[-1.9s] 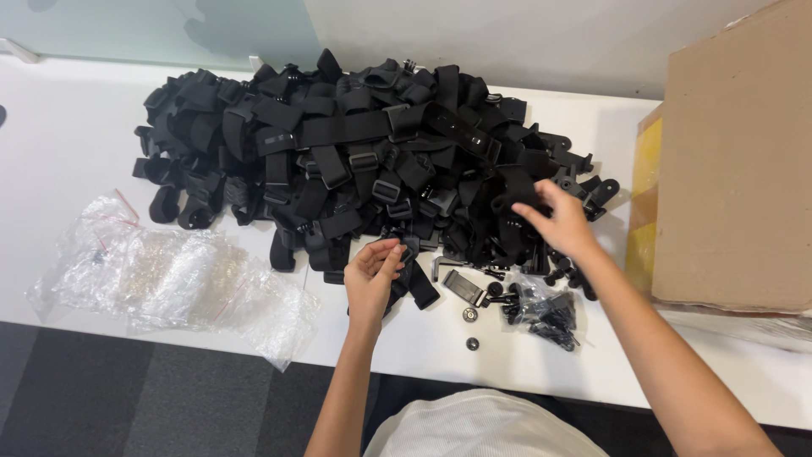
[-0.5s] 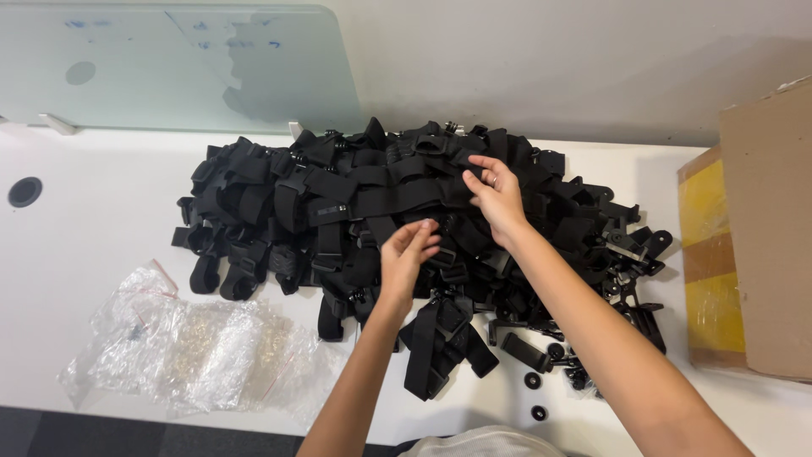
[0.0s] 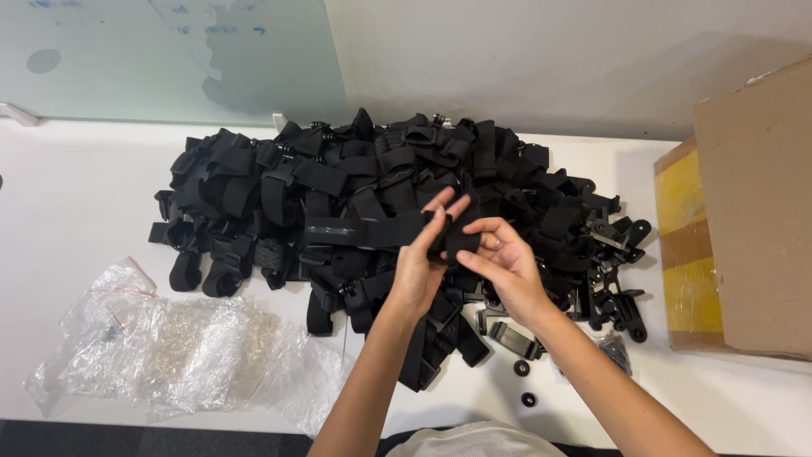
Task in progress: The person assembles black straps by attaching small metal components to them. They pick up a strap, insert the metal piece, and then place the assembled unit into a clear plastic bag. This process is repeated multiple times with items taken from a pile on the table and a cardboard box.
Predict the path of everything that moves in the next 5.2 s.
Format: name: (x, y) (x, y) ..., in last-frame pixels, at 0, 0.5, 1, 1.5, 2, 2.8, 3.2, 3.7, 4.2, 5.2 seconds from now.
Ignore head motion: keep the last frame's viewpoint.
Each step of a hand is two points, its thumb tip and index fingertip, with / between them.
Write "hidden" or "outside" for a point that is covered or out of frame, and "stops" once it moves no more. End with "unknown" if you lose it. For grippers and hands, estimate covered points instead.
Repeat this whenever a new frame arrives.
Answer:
long black strap with label: (403, 231) (516, 245) (534, 206) hidden hidden hidden hidden hidden hidden hidden
black strap with camera mount: hidden hidden hidden (455, 209) (448, 241) (472, 324) (461, 333) (490, 330) (496, 332) (476, 326)
clear bag of black screws: (609, 353) (609, 353) (609, 353) (609, 353) (609, 353) (609, 353) (582, 356) (583, 357) (597, 366) (633, 372)
left hand: (436, 210)/(450, 192) (435, 254)/(422, 243) (480, 220)/(465, 196) (328, 179)/(323, 164) (497, 308)/(470, 277) (470, 318)/(475, 312) (474, 333)/(458, 314) (504, 328)/(486, 310) (508, 328)/(490, 313) (485, 323)/(470, 310)
right hand: (464, 254)/(468, 230) (618, 207)/(636, 192) (534, 221)/(531, 209) (464, 212)/(467, 191) (451, 238)/(439, 216) (563, 326)/(561, 314) (547, 372)/(557, 318) (593, 385)/(592, 334) (604, 384)/(607, 349) (613, 380)/(617, 341)

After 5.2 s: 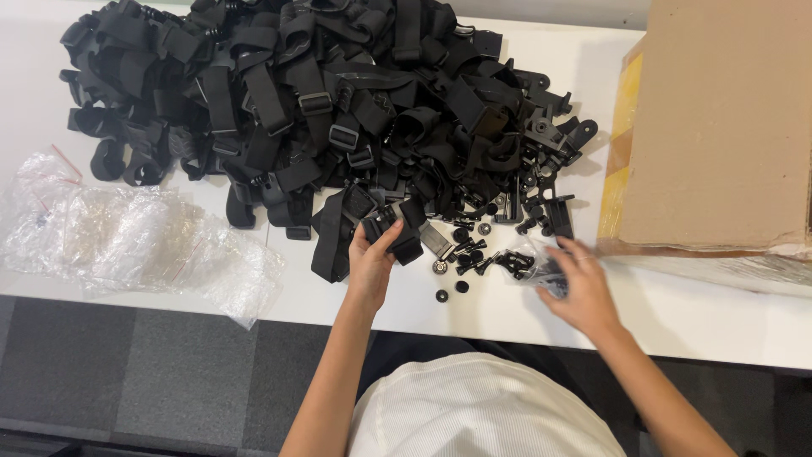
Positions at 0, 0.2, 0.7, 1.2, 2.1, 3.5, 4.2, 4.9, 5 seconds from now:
black strap with camera mount: (391, 227) (390, 227) (386, 227) (388, 233) (390, 230) (364, 200) (346, 212) (357, 201) (358, 197)
clear bag of black screws: (546, 273) (566, 271) stops
black thumb screw: hidden hidden hidden (470, 241) (426, 204) (393, 177) (399, 181) (390, 174) (399, 172)
left hand: (397, 223)/(389, 212) (397, 222)/(390, 214) (391, 222)/(387, 214) (391, 223)/(390, 218) (395, 224)/(391, 202) (367, 187)/(360, 162) (354, 195)/(348, 170) (365, 189)/(360, 165) (366, 184)/(361, 161)
right hand: (540, 288)/(549, 249) (498, 272)/(498, 257) (486, 270)/(485, 261) (470, 244)/(472, 236) (428, 208)/(429, 188) (408, 191)/(416, 160) (417, 165)/(411, 185) (405, 179)/(407, 163) (417, 158)/(411, 161)

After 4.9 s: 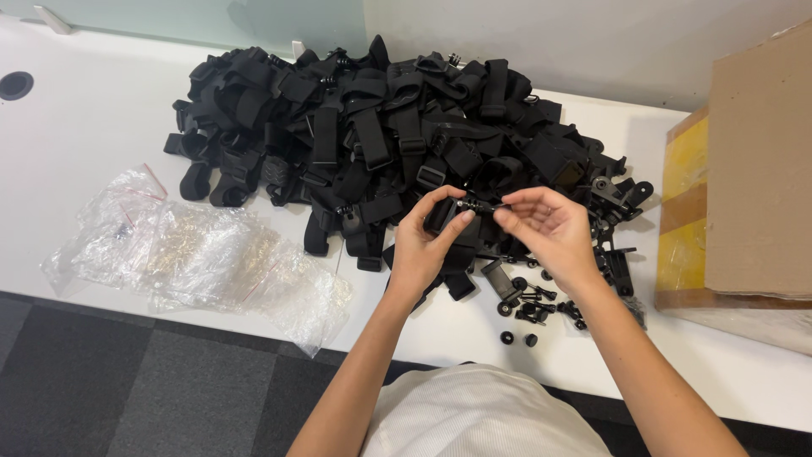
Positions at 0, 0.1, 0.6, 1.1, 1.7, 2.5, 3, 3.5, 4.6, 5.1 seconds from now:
black strap with camera mount: (459, 226) (460, 223) (459, 217) (459, 214) (460, 216) (447, 278) (425, 287) (399, 274) (390, 258) (387, 252)
small clear bag with red zip line: hidden hidden hidden hidden hidden hidden hidden hidden (95, 232) (49, 154)
left hand: (471, 216)/(465, 197) (471, 213)/(465, 193) (472, 204)/(466, 186) (471, 202)/(465, 184) (474, 206)/(468, 186) (432, 289)/(467, 280) (313, 298)/(288, 294) (283, 312)/(276, 315) (61, 230)/(54, 227) (278, 261)/(261, 246)
right hand: (506, 212)/(504, 200) (512, 196)/(502, 199) (513, 203)/(512, 190) (508, 199)/(510, 186) (507, 200)/(503, 200) (485, 238)/(449, 240) (437, 283)/(433, 266) (408, 267)/(407, 244) (394, 244)/(394, 227) (393, 237)/(394, 220)

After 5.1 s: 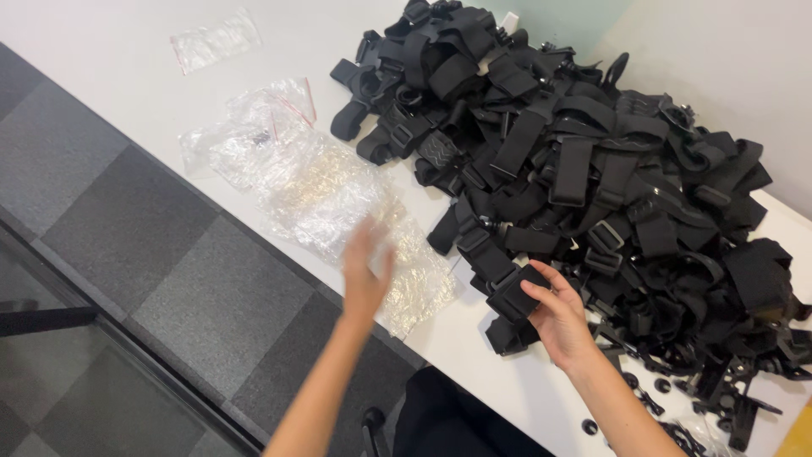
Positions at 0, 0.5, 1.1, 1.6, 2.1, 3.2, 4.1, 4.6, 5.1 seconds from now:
black strap with camera mount: (510, 294) (521, 313) (557, 368) (584, 390) (611, 402) (659, 433) (677, 423) (696, 421) (698, 419)
clear zip bag: (416, 286) (420, 287) (548, 294) (602, 333) (602, 333) (629, 349) (640, 366) (643, 398) (661, 374)
left hand: (394, 248)/(383, 225) (414, 290)/(411, 271) (483, 287)/(516, 285) (514, 310)/(509, 299) (622, 431)/(615, 385) (630, 360)/(622, 354) (661, 378)/(650, 374) (665, 376)/(646, 376) (648, 365)/(649, 357)
right hand: (528, 284)/(530, 262) (545, 306)/(546, 282) (591, 382)/(565, 343) (603, 403)/(597, 374) (644, 392)/(614, 376) (672, 420)/(662, 406) (667, 391)/(660, 388) (689, 386)/(688, 386) (685, 388)/(688, 387)

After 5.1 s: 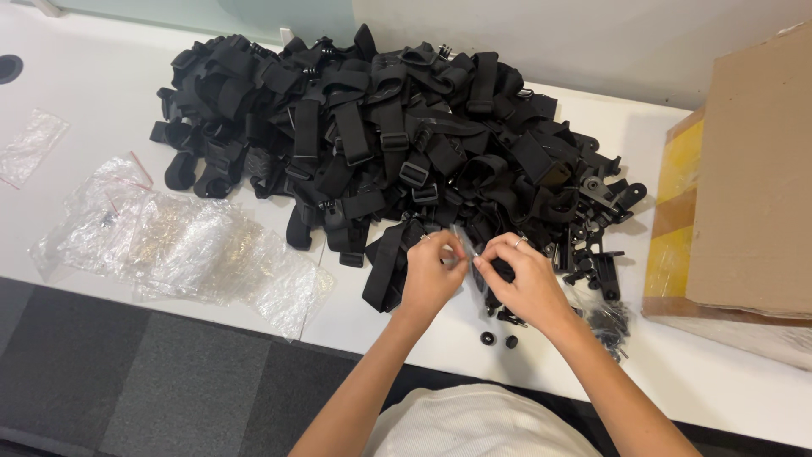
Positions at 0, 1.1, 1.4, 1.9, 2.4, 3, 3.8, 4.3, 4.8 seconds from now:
black strap with camera mount: (500, 282) (459, 286) (455, 287) (444, 275) (449, 285) (457, 304) (452, 298) (452, 297) (445, 296)
clear zip bag: (464, 260) (436, 269) (432, 273) (449, 281) (457, 284) (463, 301) (453, 295) (452, 295) (445, 295)
left hand: (466, 259)/(461, 253) (441, 302)/(451, 251) (433, 312)/(450, 262) (431, 300)/(437, 248) (432, 306)/(447, 264) (437, 294)/(453, 288) (425, 293)/(429, 284) (423, 284)/(419, 266) (418, 280)/(406, 277)
right hand: (480, 262)/(488, 262) (444, 304)/(453, 268) (439, 303)/(461, 268) (451, 288)/(463, 262) (472, 290)/(473, 280) (512, 322)/(467, 290) (490, 302)/(487, 291) (490, 296)/(500, 289) (480, 293)/(486, 290)

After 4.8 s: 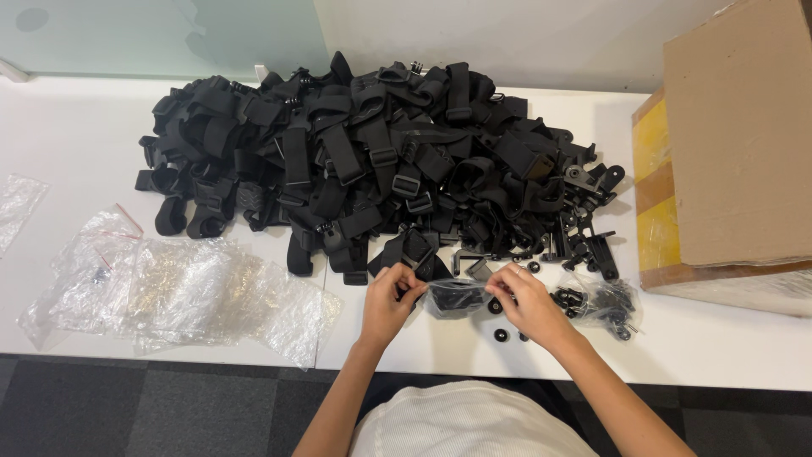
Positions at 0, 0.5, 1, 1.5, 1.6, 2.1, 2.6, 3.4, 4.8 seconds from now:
black strap with camera mount: (454, 298) (451, 301) (445, 302) (445, 303) (445, 304) (449, 299) (514, 275) outside (687, 208)
clear zip bag: (454, 297) (451, 299) (445, 300) (446, 300) (445, 300) (451, 297) (514, 273) outside (690, 206)
left hand: (426, 287)/(413, 285) (430, 291)/(425, 286) (422, 286)/(418, 286) (435, 293)/(429, 290) (435, 293)/(430, 291) (447, 293)/(443, 291) (512, 274)/(509, 271) outside (794, 133)/(783, 111)
right hand: (487, 289)/(492, 286) (479, 294)/(483, 290) (470, 295)/(473, 287) (464, 294)/(467, 289) (462, 298)/(466, 290) (460, 302)/(464, 291) (526, 281)/(529, 275) outside (709, 222)/(698, 192)

